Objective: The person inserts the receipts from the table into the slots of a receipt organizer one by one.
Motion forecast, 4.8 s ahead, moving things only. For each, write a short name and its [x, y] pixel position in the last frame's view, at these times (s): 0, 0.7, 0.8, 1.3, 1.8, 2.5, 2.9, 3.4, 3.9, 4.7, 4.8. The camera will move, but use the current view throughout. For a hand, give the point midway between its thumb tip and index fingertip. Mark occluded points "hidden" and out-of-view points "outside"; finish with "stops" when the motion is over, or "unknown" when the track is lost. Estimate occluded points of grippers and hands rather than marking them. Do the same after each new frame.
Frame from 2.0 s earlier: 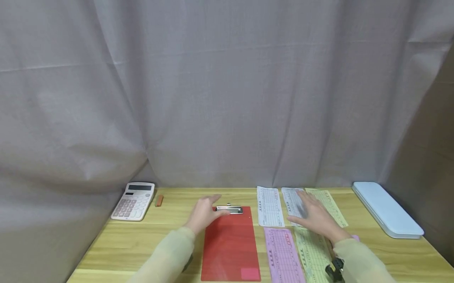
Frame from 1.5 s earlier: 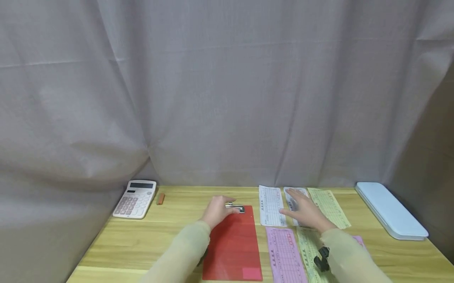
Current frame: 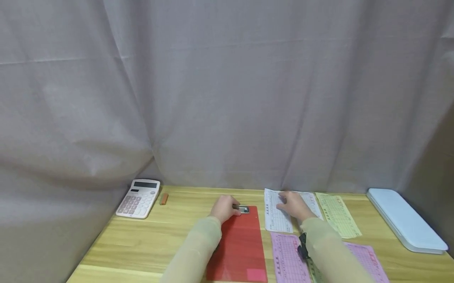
white receipt: [277, 211] [278, 211] [277, 211] [277, 210] [274, 211] [269, 207] [272, 202] [272, 204] [272, 214] [250, 225] [248, 225]
right hand: [285, 200] [286, 195] [286, 195] [285, 195] [286, 194] [291, 194] [297, 193] [299, 199] [300, 213] [276, 223] [274, 223]

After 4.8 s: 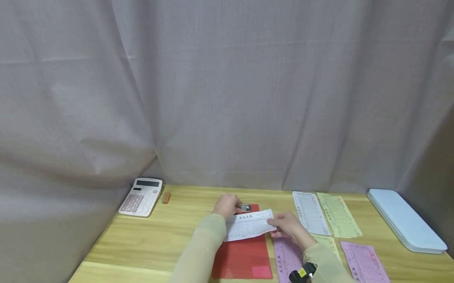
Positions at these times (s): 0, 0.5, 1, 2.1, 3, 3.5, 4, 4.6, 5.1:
white receipt: [249, 225] [242, 225] [239, 225] [239, 219] stops
right hand: [275, 222] [266, 222] [264, 223] [264, 217] [263, 214] [265, 215] [270, 212] [289, 206] [308, 203]

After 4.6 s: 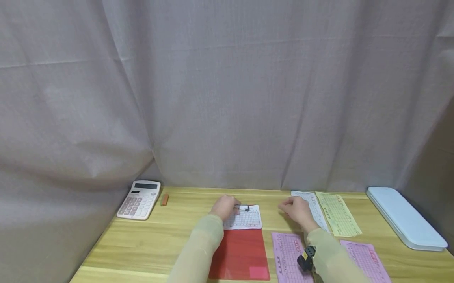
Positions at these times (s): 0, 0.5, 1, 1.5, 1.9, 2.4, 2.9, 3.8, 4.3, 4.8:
white receipt: [314, 209] [314, 209] [314, 209] [314, 209] [305, 209] [303, 209] [298, 211] [299, 209] [296, 205] [291, 209]
right hand: [288, 206] [307, 202] [314, 196] [313, 197] [310, 195] [310, 196] [309, 197] [315, 194] [319, 194] [317, 199]

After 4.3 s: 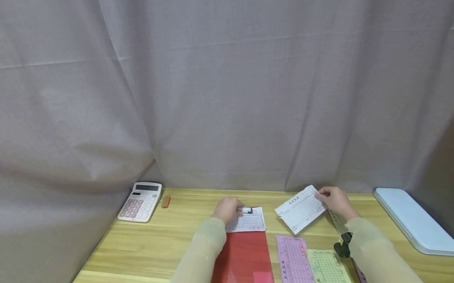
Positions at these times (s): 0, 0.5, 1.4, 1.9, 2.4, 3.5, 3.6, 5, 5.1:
white receipt: [302, 209] [296, 212] [265, 223] [251, 227] [245, 227] [242, 229] [242, 229] [241, 221] [241, 221]
right hand: [324, 195] [322, 201] [291, 215] [279, 221] [269, 222] [265, 226] [265, 226] [263, 222] [262, 222]

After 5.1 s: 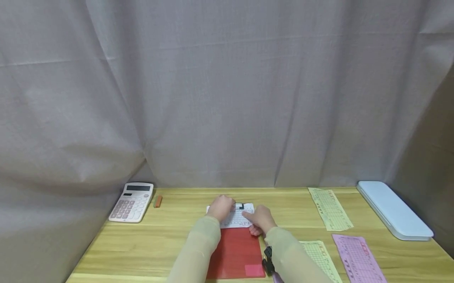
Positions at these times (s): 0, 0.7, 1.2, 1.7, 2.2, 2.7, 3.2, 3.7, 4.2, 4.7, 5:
yellow receipt: [330, 208] [330, 208] [330, 208] [330, 208] [330, 208] [330, 208] [330, 208] [327, 209] [325, 208] [322, 206] [319, 204]
right hand: [253, 217] [254, 219] [260, 212] [279, 208] [307, 199] [330, 194] [332, 190] [331, 192] [334, 193] [335, 193] [337, 195]

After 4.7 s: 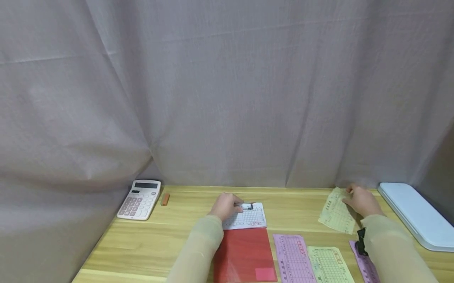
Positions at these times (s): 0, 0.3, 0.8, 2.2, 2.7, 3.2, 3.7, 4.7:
yellow receipt: [338, 211] [335, 210] [328, 204] [290, 207] [269, 220] [257, 222] [247, 225] [244, 224]
right hand: [352, 195] [355, 198] [357, 199] [322, 205] [298, 215] [285, 218] [273, 220] [265, 221]

